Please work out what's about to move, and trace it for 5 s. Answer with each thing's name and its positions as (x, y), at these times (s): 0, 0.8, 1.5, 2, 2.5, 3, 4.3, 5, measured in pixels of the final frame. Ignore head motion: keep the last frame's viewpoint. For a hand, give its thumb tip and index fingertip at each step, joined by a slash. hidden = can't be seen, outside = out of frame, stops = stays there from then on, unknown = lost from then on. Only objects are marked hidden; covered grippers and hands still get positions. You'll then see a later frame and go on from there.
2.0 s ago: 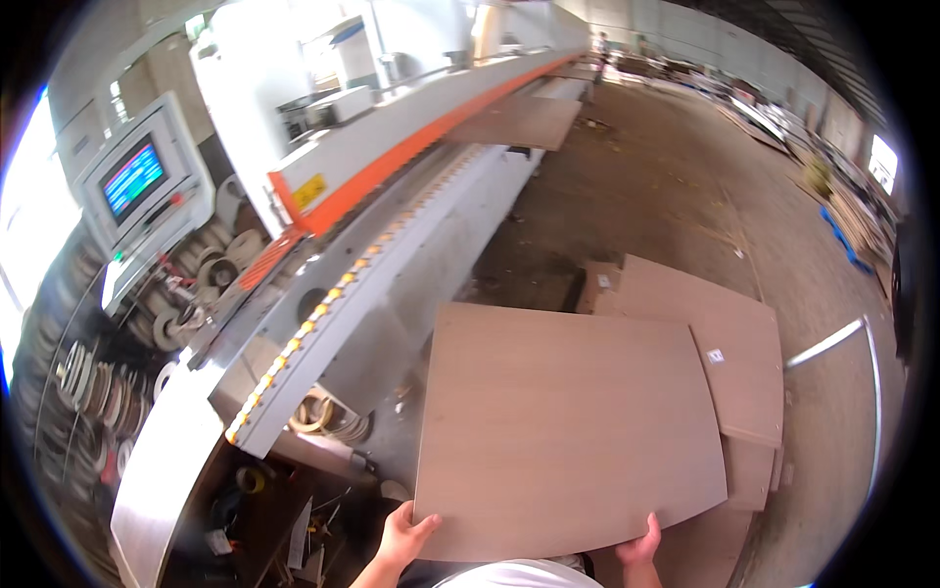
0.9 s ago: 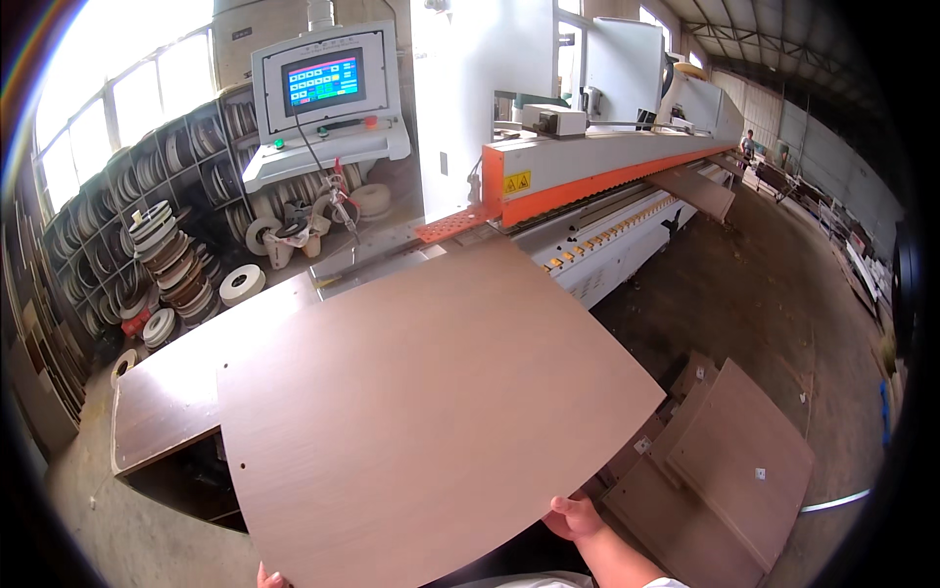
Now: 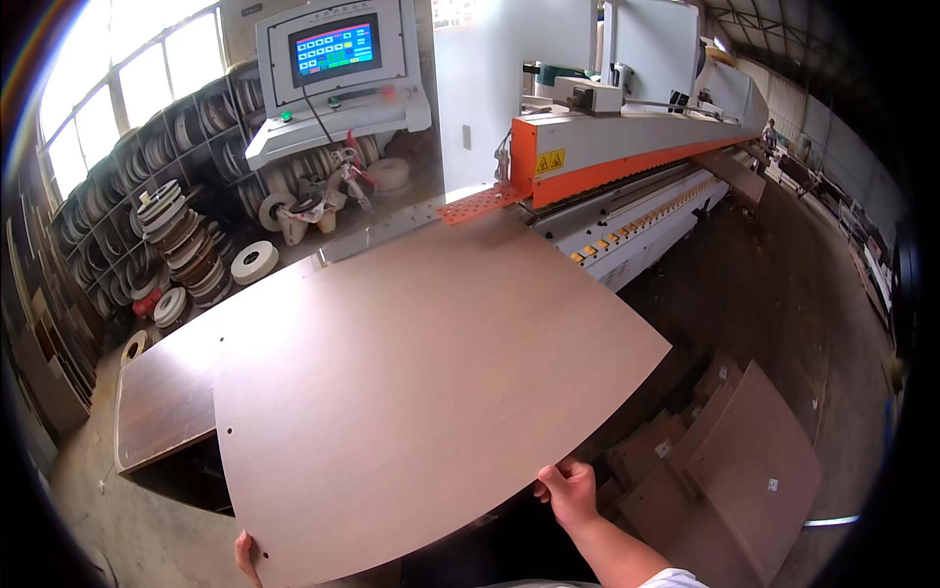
large plain brown panel: (411, 382) (491, 345) (760, 184) stops
large grooved brown panel with label: (759, 470) (759, 470) (759, 476) (760, 471) (720, 503) (718, 504) (603, 442) (424, 426)
left hand: (243, 536)/(259, 516) (346, 488)/(360, 474) (473, 540)/(473, 532) (482, 544)/(480, 535) (518, 534)/(519, 530) (596, 540)/(596, 527) (409, 571)/(422, 541) (291, 584)/(281, 562)
right hand: (540, 467)/(537, 476) (614, 414)/(597, 421) (703, 497)/(694, 501) (697, 494)/(690, 498) (644, 564)/(626, 566) (644, 565)/(621, 554) (670, 557)/(655, 533) (567, 515)/(555, 480)

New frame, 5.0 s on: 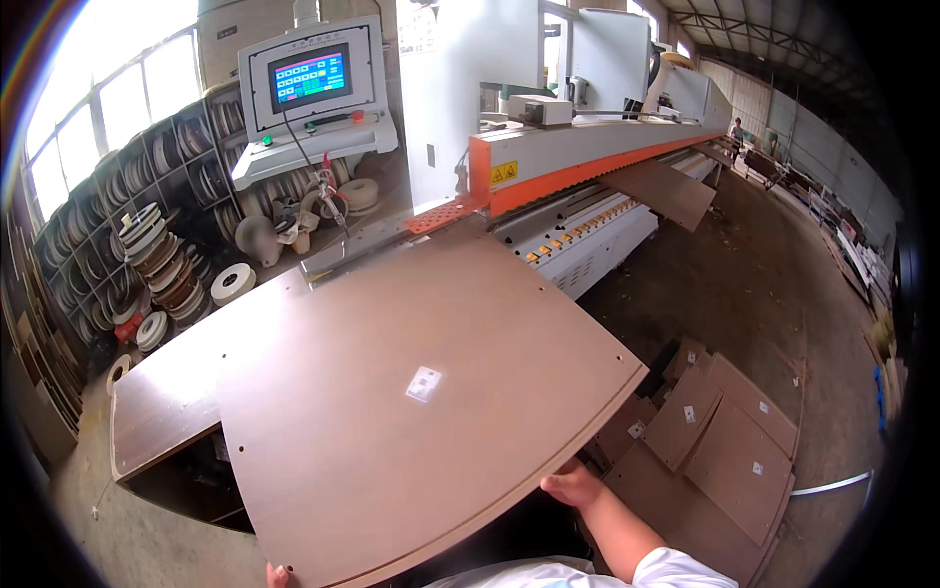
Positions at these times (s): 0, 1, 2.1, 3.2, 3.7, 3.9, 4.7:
large grooved brown panel with label: (404, 397) (427, 359) (568, 296) (626, 243) stops
narrow grooved brown panel with label: (683, 416) (683, 416) (682, 415) (640, 507) (607, 448) (545, 412) (352, 317)
left hand: (292, 579)/(281, 557) (276, 533)/(290, 524) (430, 493)/(433, 488) (468, 532)/(467, 521) (473, 533)/(473, 523) (478, 531)/(479, 521) (326, 399)/(324, 385)
right hand: (544, 483)/(529, 452) (542, 423)/(538, 435) (675, 470)/(670, 479) (640, 562)/(635, 562) (631, 522)/(625, 508) (599, 489)/(591, 467) (492, 394)/(488, 390)

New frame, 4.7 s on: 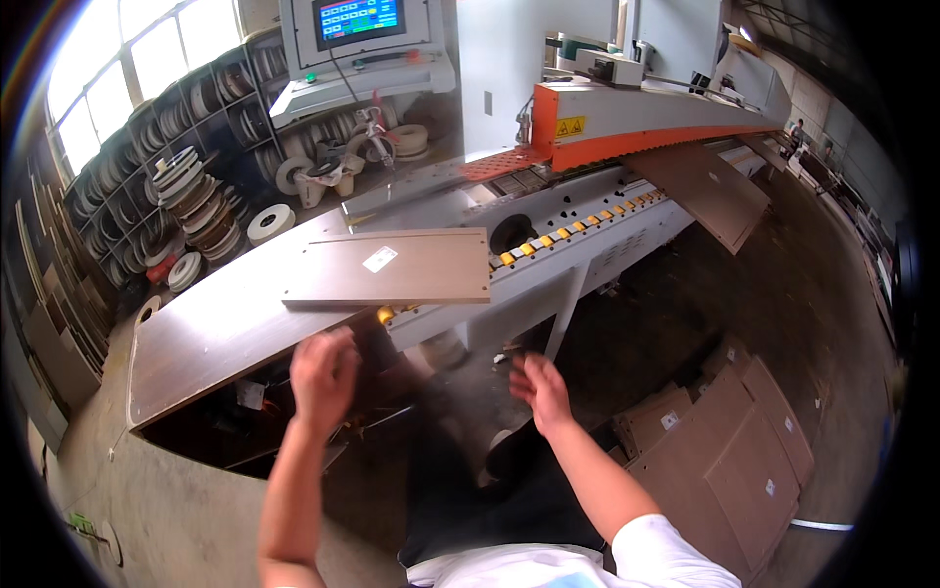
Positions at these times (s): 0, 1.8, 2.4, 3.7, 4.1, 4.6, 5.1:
narrow grooved brown panel with label: (386, 268) (466, 202) (556, 186) hidden hidden hidden hidden
medium brown panel with label and holes: (755, 487) (755, 487) (755, 487) (688, 502) (687, 506) (666, 482) (606, 392)
left hand: (350, 357)/(349, 341) (398, 255)/(424, 233) (487, 227)/(502, 210) (515, 383)/(529, 361) (546, 474)/(551, 466) (586, 492)/(587, 489) (503, 497)/(518, 480)
right hand: (530, 363)/(525, 358) (532, 434)/(535, 431) (580, 433)/(583, 425) (656, 578)/(637, 579) (662, 583)/(645, 587) (665, 569)/(645, 583) (663, 481)/(655, 503)

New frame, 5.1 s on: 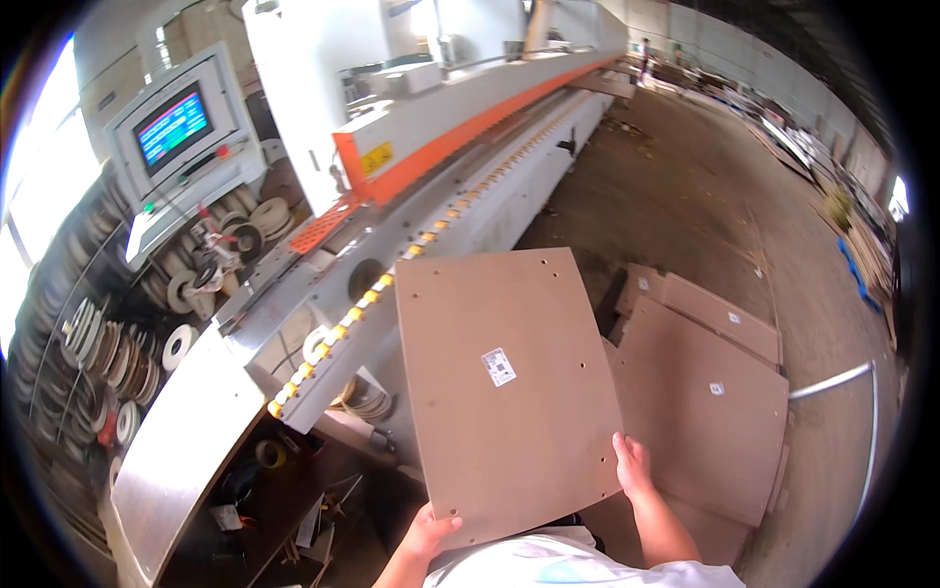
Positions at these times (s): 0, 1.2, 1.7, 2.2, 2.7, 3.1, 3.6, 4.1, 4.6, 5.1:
medium brown panel with label and holes: (507, 390) (367, 335) (397, 304) (561, 138) stops
large grooved brown panel with label: (693, 407) (693, 407) (693, 407) (693, 407) (693, 407) (687, 407) (682, 411) (674, 425) (655, 430) (598, 405)
left hand: (458, 520)/(467, 499) (399, 488)/(403, 472) (456, 512)/(449, 500) (461, 511)/(458, 501) (460, 508)/(457, 501) (487, 474)/(491, 468) (557, 449)/(549, 439) (559, 451)/(553, 448) (539, 469)/(550, 451) (451, 513)/(461, 475)
right hand: (618, 435)/(622, 457) (417, 451)/(418, 448) (455, 400)/(453, 403) (486, 376)/(481, 379) (609, 464)/(609, 468) (626, 479)/(634, 472) (612, 488)/(621, 486) (638, 518)/(632, 532) (688, 529)/(676, 519) (667, 515)/(649, 498)

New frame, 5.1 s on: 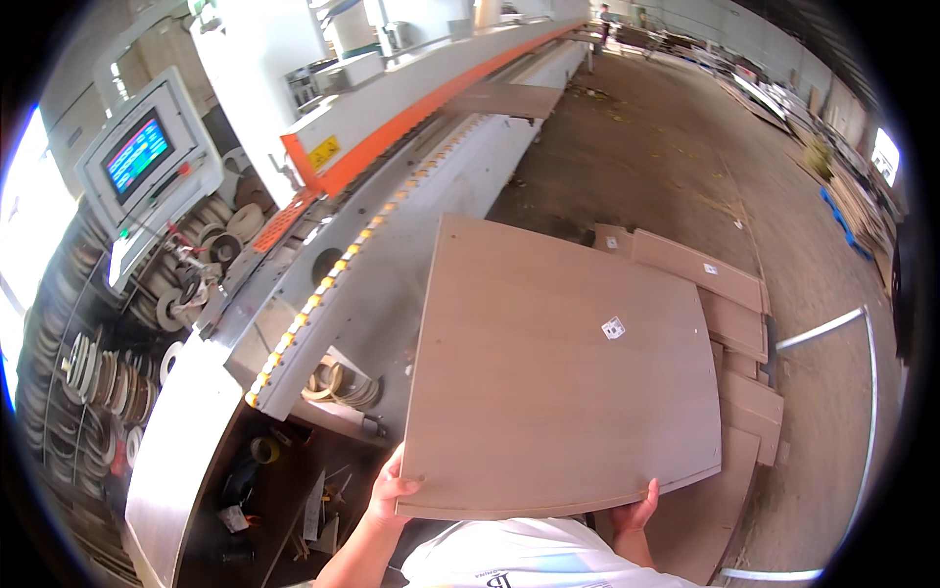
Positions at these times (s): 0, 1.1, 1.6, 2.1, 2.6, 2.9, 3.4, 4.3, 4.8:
large grooved brown panel with label: (566, 367) (283, 413) (281, 393) (324, 362) (373, 307) (478, 140) stops
small brown panel with label and four holes: hidden (674, 366) (674, 366) (674, 366) (674, 366) (674, 366) (679, 366) (656, 365) (580, 394)
left hand: (416, 484)/(426, 446) outside outside/(268, 583) (281, 571)/(279, 554) (289, 513)/(290, 502) (344, 477)/(361, 468) (450, 497)/(446, 489) (473, 469)/(473, 453) (565, 430)/(565, 435)
right hand: (657, 477)/(636, 460) (454, 447)/(427, 415) (430, 414)/(425, 411) (452, 352)/(443, 352) (520, 399)/(514, 397) (600, 401)/(606, 400) (633, 377)/(647, 380) (635, 404)/(643, 406) (568, 460)/(583, 450)

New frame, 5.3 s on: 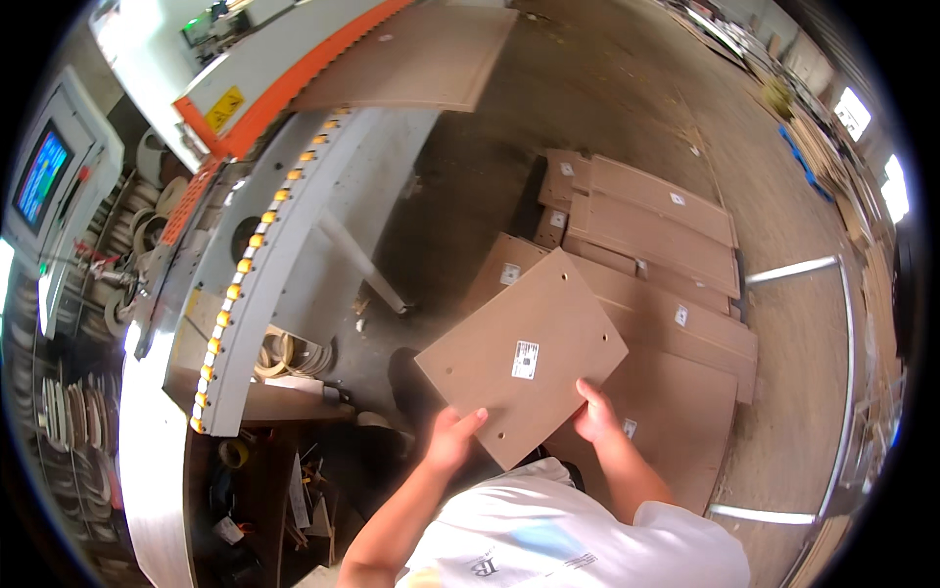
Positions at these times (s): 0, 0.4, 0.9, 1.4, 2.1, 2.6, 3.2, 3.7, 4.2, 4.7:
small brown panel with label and four holes: (521, 357) (381, 356) (171, 397) (116, 379) (138, 300) (234, 193) (284, 111) (284, 111) (284, 111) hidden
small grooved brown panel with label: (504, 272) (504, 272) (504, 272) (504, 272) (504, 272) (504, 272) (507, 278) (512, 280) (459, 302) (349, 353)
left hand: (482, 412)/(488, 398) (391, 451)/(353, 418) (266, 456)/(227, 442) (207, 415)/(184, 396) (200, 358)/(190, 343) (226, 276)/(218, 261) (233, 255)/(231, 239) (237, 255)/(239, 246) (276, 282)/(279, 252) (291, 348)/(301, 330)
right hand: (583, 382)/(570, 372) (476, 364)/(462, 355) (278, 347)/(280, 343) (323, 363)/(326, 367) (394, 393)/(395, 385) (434, 338)/(428, 343) (496, 315)/(484, 322) (508, 307)/(498, 320) (501, 340)/(490, 340) (463, 359)/(429, 361)

